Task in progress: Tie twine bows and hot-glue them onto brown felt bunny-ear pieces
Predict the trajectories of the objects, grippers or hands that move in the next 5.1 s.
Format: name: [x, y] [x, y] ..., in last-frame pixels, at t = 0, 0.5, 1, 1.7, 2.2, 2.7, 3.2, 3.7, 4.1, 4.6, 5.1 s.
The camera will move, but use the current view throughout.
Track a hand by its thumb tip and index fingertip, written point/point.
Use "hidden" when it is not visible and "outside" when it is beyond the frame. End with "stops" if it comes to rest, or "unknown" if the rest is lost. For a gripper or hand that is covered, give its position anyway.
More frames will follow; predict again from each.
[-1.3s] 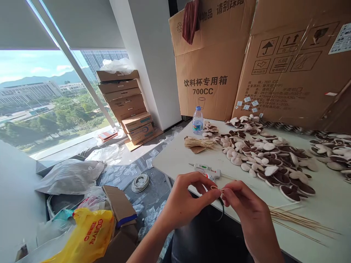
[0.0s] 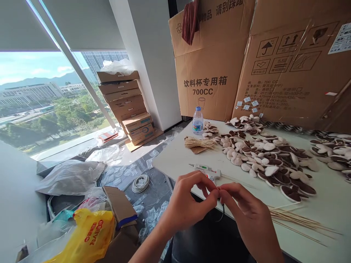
short beige twine strand: [219, 193] [218, 191] [217, 191] [219, 188] [221, 192] [220, 191] [220, 193] [220, 194] [221, 195] [220, 200] [221, 201]
left hand: [217, 193]/[217, 197] [215, 190]/[216, 194] [215, 188]/[215, 193] [213, 179]/[209, 183] [216, 186]/[217, 193] [217, 189]/[220, 192] [213, 190]/[216, 197] [214, 190]/[217, 198] [217, 191]/[221, 196] [212, 189]/[215, 198] [212, 191]/[212, 203]
right hand: [219, 190]/[217, 193] [219, 190]/[217, 197] [218, 190]/[217, 196] [220, 190]/[219, 190] [224, 189]/[223, 197] [226, 188]/[222, 197] [224, 191]/[222, 203] [227, 194]/[228, 214] [228, 196]/[229, 213] [222, 197]/[230, 215] [225, 202]/[234, 221]

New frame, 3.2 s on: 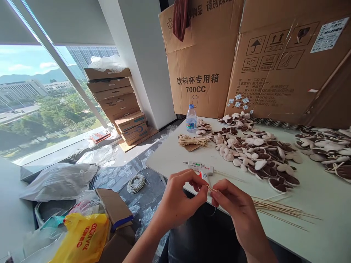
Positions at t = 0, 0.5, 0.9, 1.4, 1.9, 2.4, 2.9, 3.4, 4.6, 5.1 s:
short beige twine strand: [211, 190] [211, 191] [211, 192] [211, 196] [212, 198] [212, 194] [212, 191] [211, 200] stops
left hand: [205, 187]/[207, 194] [205, 188]/[208, 195] [208, 189]/[212, 193] [203, 186]/[207, 195] [204, 188]/[203, 201] [205, 188]/[208, 198] [205, 193]/[210, 189] [206, 188]/[208, 195] stops
right hand: [214, 188]/[213, 200] [217, 190]/[219, 210] [218, 193]/[220, 209] [213, 194]/[221, 211] [216, 199]/[224, 216] [218, 192]/[225, 209] [220, 185]/[223, 205] [209, 190]/[212, 200] [214, 191]/[213, 198] [211, 188]/[210, 196]

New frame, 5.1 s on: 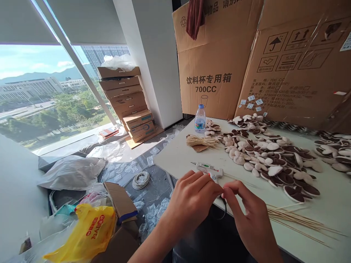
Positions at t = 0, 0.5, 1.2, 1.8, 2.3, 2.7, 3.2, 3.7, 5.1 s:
short beige twine strand: [224, 203] [220, 200] [217, 205] [219, 202] [219, 201] [219, 201] [225, 197] stops
left hand: [223, 188]/[220, 194] [219, 193]/[218, 198] [222, 204]/[216, 206] [221, 201]/[217, 205] [222, 199]/[216, 204] [223, 200]/[217, 203] [221, 191]/[220, 194] [220, 188]/[218, 183] [230, 191]/[225, 197]
right hand: [223, 190]/[222, 197] [220, 196]/[223, 205] [217, 203]/[222, 215] [219, 204]/[225, 216] [220, 205]/[226, 217] [221, 204]/[227, 217] [227, 198]/[227, 208] stops

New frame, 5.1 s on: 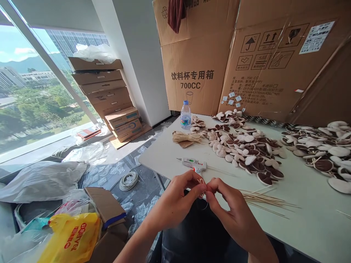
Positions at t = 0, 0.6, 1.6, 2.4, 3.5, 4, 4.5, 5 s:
short beige twine strand: [203, 190] [204, 192] [207, 193] [210, 189] [210, 191] [209, 187] [205, 184] [206, 182]
left hand: [209, 184]/[205, 191] [209, 183]/[206, 192] [213, 193]/[211, 197] [213, 190]/[209, 197] [212, 197]/[208, 204] [212, 191]/[206, 200] [210, 184]/[204, 192] [207, 178]/[208, 188]
right hand: [206, 191]/[206, 202] [208, 194]/[209, 205] [212, 185]/[211, 190] [213, 180]/[211, 186] [210, 185]/[211, 194] [213, 179]/[211, 187] [210, 180]/[208, 181] [211, 179]/[211, 182]

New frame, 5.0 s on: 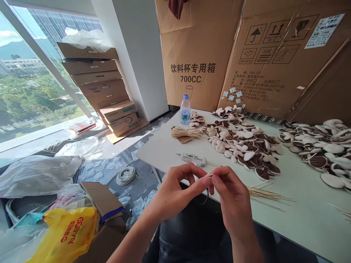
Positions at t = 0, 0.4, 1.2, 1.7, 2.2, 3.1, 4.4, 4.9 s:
left hand: [211, 174]/[210, 184] [211, 184]/[210, 188] [208, 181]/[203, 189] [206, 179]/[202, 187] [208, 177]/[213, 180] [208, 174]/[207, 174] [208, 174]/[205, 176] [210, 176]/[207, 178]
right hand: [213, 175]/[213, 177] [212, 178]/[209, 181] [212, 176]/[211, 178] [212, 173]/[211, 177] [215, 173]/[213, 174] [209, 176]/[207, 177] [208, 178]/[206, 182] [208, 180]/[206, 175]

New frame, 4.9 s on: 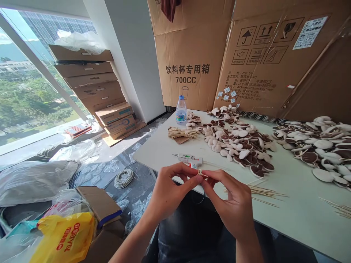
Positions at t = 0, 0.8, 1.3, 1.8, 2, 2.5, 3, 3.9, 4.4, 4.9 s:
short beige twine strand: [201, 174] [199, 175] [198, 180] [197, 183] [201, 181] [194, 185] [194, 184] [198, 187] [196, 193] [198, 197]
left hand: [205, 176]/[202, 178] [204, 176]/[199, 179] [202, 183]/[203, 178] [207, 182]/[201, 188] [213, 190]/[202, 189] [209, 188]/[194, 199] [203, 184]/[189, 203] [213, 188]/[202, 212] [217, 196]/[203, 216] [213, 200]/[198, 220]
right hand: [203, 180]/[201, 176] [204, 180]/[200, 181] [204, 183]/[200, 185] [203, 183]/[200, 188] [205, 186]/[200, 189] [202, 189]/[196, 189] [200, 190]/[197, 200] [206, 194]/[205, 211] [202, 196]/[204, 212] [201, 203]/[203, 222]

